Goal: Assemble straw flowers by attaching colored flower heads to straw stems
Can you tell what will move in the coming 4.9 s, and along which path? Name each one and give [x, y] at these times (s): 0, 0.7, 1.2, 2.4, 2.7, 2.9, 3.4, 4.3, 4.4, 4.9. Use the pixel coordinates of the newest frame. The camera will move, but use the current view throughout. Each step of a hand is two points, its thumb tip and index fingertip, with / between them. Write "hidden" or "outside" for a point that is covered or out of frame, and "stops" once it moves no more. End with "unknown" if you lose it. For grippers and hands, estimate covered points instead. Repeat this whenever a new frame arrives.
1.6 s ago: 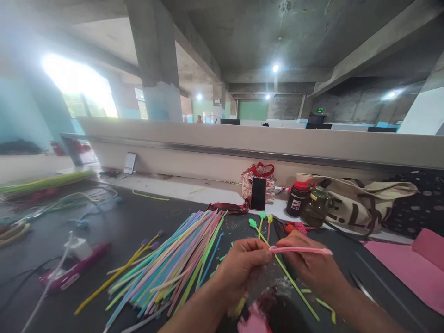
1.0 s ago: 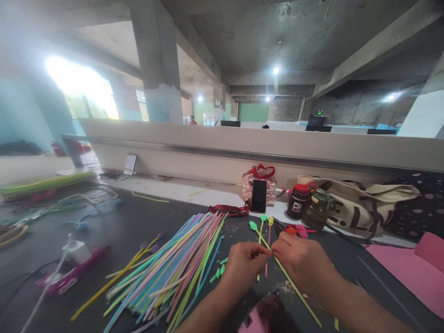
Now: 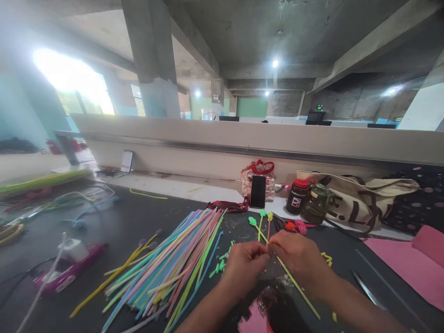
large yellow flower with twisted pink stem: [268, 250] [273, 255] [268, 243] [283, 276] [275, 251] [268, 238] [271, 248] [273, 251] [273, 253] [274, 269]
left hand: [268, 259]/[272, 267] [268, 261]/[279, 261] [267, 249]/[264, 249] [279, 283]/[284, 285] [272, 251]/[269, 256] [268, 239]/[263, 244] [270, 256]/[270, 260] [272, 256]/[270, 263] [276, 261]/[269, 265] [277, 272]/[285, 279]
right hand: [273, 246]/[273, 254] [275, 253]/[278, 262] [285, 261]/[280, 253] [288, 273]/[287, 277] [275, 254]/[275, 259] [270, 243]/[268, 250] [276, 246]/[277, 254] [292, 253]/[284, 232] [287, 259]/[277, 250] [287, 271]/[292, 284]

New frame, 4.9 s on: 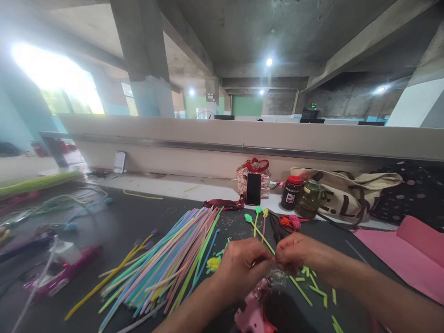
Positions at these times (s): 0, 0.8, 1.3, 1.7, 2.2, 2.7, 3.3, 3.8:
large yellow flower with twisted pink stem: [267, 261] [267, 271] [264, 256] [275, 268] [292, 279] [295, 283] [291, 270] [296, 288]
left hand: [269, 263]/[277, 269] [274, 267]/[275, 269] [265, 246]/[272, 252] [284, 275]/[293, 295] [304, 302]/[311, 319] [312, 304]/[311, 323] [295, 273]/[288, 251] [289, 247]/[284, 264]

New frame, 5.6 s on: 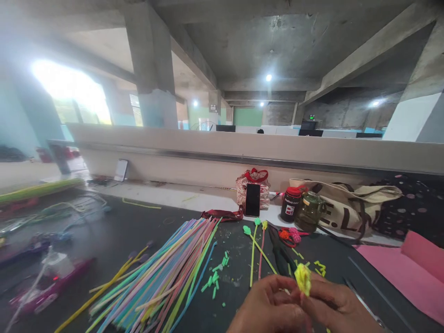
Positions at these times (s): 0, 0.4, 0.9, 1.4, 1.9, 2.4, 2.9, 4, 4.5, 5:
large yellow flower with twisted pink stem: [307, 305] [285, 296] [278, 279] [281, 271] [283, 277] [275, 277] [233, 268] [232, 242] [253, 222] [252, 219]
green flower with yellow-green stem: [273, 269] [273, 269] [273, 269] [273, 269] [273, 269] [273, 269] [273, 269] hidden hidden [254, 234]
left hand: [306, 324]/[297, 292] [291, 291]/[291, 299] [285, 289]/[274, 286] [290, 275]/[276, 278] [288, 283]/[276, 285] [280, 281]/[269, 285] [239, 246]/[234, 255] [229, 229]/[229, 232] [254, 225]/[254, 230] [251, 215]/[250, 216]
right hand: [300, 305]/[299, 320] [282, 276]/[280, 287] [279, 265]/[272, 273] [287, 255]/[278, 264] [279, 273]/[278, 273] [278, 258]/[267, 247] [264, 233]/[261, 236] unknown

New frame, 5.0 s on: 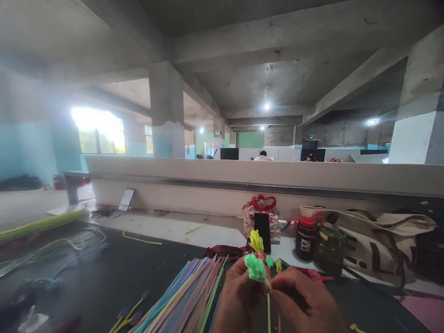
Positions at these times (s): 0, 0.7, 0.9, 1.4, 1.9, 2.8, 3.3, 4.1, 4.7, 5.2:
large yellow flower with twisted pink stem: [266, 273] [273, 281] [278, 273] [279, 287] [277, 287] [274, 281] [269, 285] [266, 269] [276, 295] [276, 300]
green flower with yellow-green stem: [271, 291] [274, 277] [279, 276] [288, 279] [284, 271] [271, 269] [271, 271] [270, 269] [280, 289] [276, 287]
left hand: [266, 267]/[264, 267] [275, 271]/[272, 261] [271, 269]/[269, 263] [274, 277]/[269, 278] [275, 271]/[270, 272] [274, 271]/[271, 275] [270, 268]/[267, 269] [268, 265]/[270, 271] [268, 262]/[269, 268] [268, 261]/[269, 268]
right hand: [273, 292]/[269, 293] [270, 278]/[275, 279] [275, 274]/[275, 279] [276, 277]/[273, 280] [279, 272]/[273, 272] [275, 268]/[270, 260] [270, 270]/[271, 272] stops

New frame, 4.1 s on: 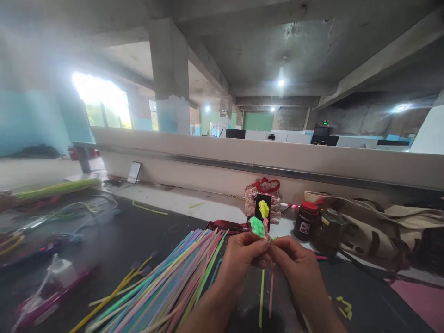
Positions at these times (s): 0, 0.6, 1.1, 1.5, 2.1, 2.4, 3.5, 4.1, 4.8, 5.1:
large yellow flower with twisted pink stem: [268, 245] [276, 268] [275, 272] [274, 271] [273, 258] [271, 261] [279, 276] [280, 270] [277, 259] [279, 261]
green flower with yellow-green stem: [274, 246] [282, 263] [279, 261] [289, 286] [289, 293] [286, 296] [293, 280] [289, 274] [282, 252] [283, 252]
left hand: [271, 242]/[271, 246] [271, 239]/[271, 244] [271, 238]/[271, 244] [274, 246]/[274, 251] [276, 243]/[275, 249] [275, 243]/[271, 248] [281, 253]/[278, 262] [279, 251]/[277, 255] [278, 248]/[280, 254] [278, 245]/[279, 252]
right hand: [272, 247]/[271, 252] [272, 247]/[273, 250] [272, 247]/[271, 250] [277, 243]/[272, 240] [280, 243]/[277, 240] [276, 247]/[274, 241] [284, 249]/[285, 228] [282, 248]/[283, 228] [278, 247]/[277, 247] [279, 248]/[279, 246]

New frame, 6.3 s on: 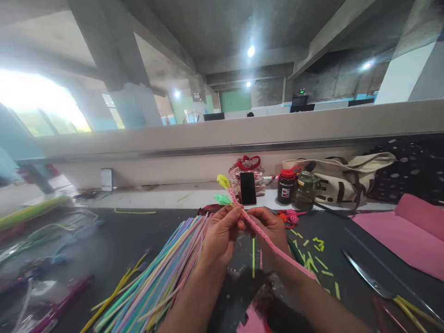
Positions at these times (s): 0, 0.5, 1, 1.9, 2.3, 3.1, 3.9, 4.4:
large yellow flower with twisted pink stem: [259, 230] [248, 231] [256, 230] [252, 210] [243, 211] [256, 227] [251, 230] [243, 236]
green flower with yellow-green stem: [243, 213] [245, 214] [242, 214] [249, 220] [247, 226] [254, 218] [251, 222] [254, 222]
left hand: [242, 209]/[242, 211] [243, 213]/[241, 216] [241, 210]/[242, 209] [247, 212]/[247, 214] [239, 208]/[240, 209] [252, 220]/[254, 227] [249, 226]/[247, 236] [252, 224]/[251, 234]
right hand: [248, 214]/[246, 217] [248, 220]/[247, 221] [244, 222]/[246, 211] [251, 212]/[252, 223] [240, 218]/[239, 222] [257, 220]/[258, 226] [257, 228]/[251, 230] [255, 225]/[256, 228]

